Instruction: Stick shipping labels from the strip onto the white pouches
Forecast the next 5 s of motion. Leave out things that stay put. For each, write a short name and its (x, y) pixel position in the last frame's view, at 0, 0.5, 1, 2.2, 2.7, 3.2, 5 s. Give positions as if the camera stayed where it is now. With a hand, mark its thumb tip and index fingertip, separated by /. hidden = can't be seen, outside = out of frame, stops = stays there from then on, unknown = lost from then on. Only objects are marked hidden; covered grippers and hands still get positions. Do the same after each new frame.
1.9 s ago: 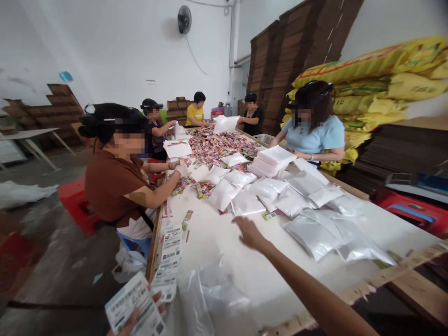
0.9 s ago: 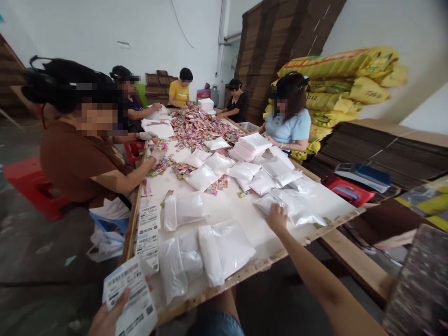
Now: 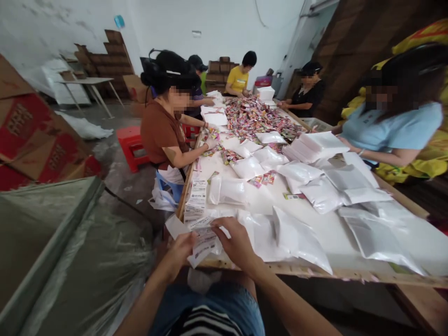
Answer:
strip of shipping labels: (199, 239) (165, 220) (189, 237) (183, 225) (212, 233) (196, 221) (153, 216)
shipping label: hidden (250, 217) (212, 225) (234, 222) (234, 222) (234, 222) hidden
shipping label: hidden hidden hidden (266, 227) (249, 230) (260, 221) hidden
left hand: (198, 229)/(208, 229) (166, 219)/(170, 213) (190, 234)/(195, 227) (189, 226)/(189, 218) (214, 243)/(211, 228) unknown
right hand: (210, 234)/(205, 231) (239, 198)/(238, 199) (209, 237)/(217, 211) (277, 213)/(278, 215) (236, 240)/(246, 216) (284, 227)/(277, 231) (239, 231)/(234, 237)

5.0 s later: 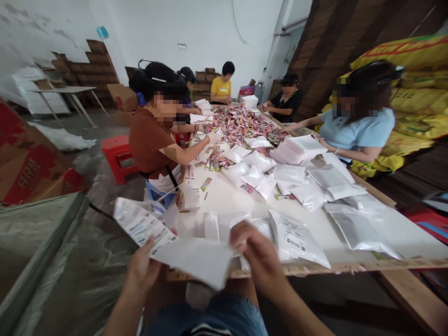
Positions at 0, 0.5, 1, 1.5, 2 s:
strip of shipping labels: (148, 231) (155, 235) (160, 238) (187, 238) (197, 244)
white pouch: hidden (229, 236) (236, 229) stops
white pouch: hidden (267, 183) (262, 177) (284, 233) (284, 237)
right hand: (239, 239)/(234, 245) (217, 237)/(218, 212) (274, 176)/(274, 177) (244, 229)/(238, 224) (239, 257)/(238, 263)

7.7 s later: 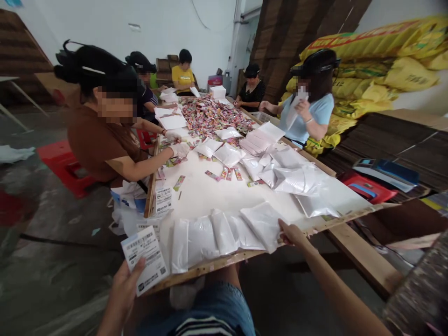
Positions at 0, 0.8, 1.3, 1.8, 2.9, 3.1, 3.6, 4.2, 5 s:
strip of shipping labels: (146, 259) (146, 273) (144, 272) (125, 279) (150, 264) (154, 261) (172, 261) (184, 266) (163, 260)
white pouch: (263, 225) (272, 234) stops
left hand: (148, 257)/(143, 251) (137, 257)/(153, 246) (144, 255)/(159, 245) (128, 264)/(139, 258) unknown
right hand: (283, 220)/(283, 234) (169, 276)/(158, 259) (154, 278)/(148, 281) (183, 247)/(184, 227) (227, 213)/(231, 211) (219, 237)/(221, 220) (200, 265)/(195, 250) (197, 285)/(195, 285) (254, 226)/(256, 212)

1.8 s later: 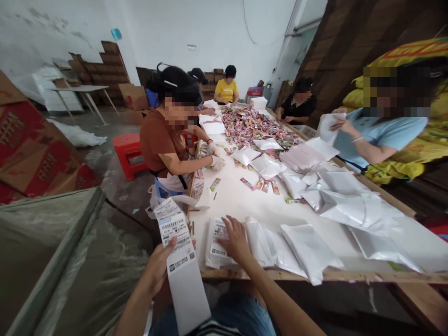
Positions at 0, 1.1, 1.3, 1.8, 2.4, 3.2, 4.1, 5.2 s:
strip of shipping labels: (179, 250) (196, 245) (198, 244) (217, 248) (227, 256) (204, 245) (196, 252) (197, 249)
white pouch: hidden hidden hidden hidden (362, 229) (362, 229) (358, 215) (311, 245)
shipping label: (219, 239) (229, 236) stops
shipping label: hidden hidden hidden hidden hidden (341, 242) (335, 259) (335, 259)
right hand: (219, 240)/(221, 222) (269, 219)/(272, 218) (255, 241)/(258, 226) (244, 259)/(240, 244) (242, 276)/(240, 275) (294, 242)/(296, 228) (386, 220)/(380, 222) (232, 256)/(229, 262)

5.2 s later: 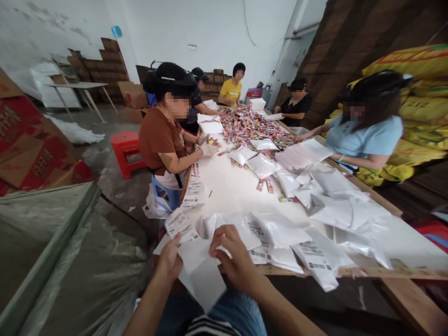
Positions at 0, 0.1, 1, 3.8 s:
strip of shipping labels: (188, 241) (170, 235) (205, 243) hidden
white pouch: (281, 230) (281, 230) (272, 218) hidden
left hand: (184, 233)/(190, 229) (169, 233)/(170, 227) (208, 243)/(211, 240) unknown
right hand: (219, 246)/(216, 252) (249, 212)/(245, 217) (285, 228)/(279, 220) (300, 190)/(296, 189)

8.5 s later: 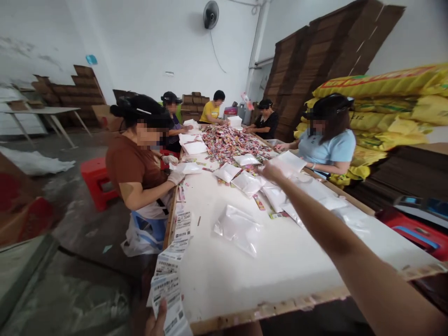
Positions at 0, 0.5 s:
white pouch: (239, 230) (225, 244)
right hand: (255, 171)/(260, 173) (245, 253)/(239, 248)

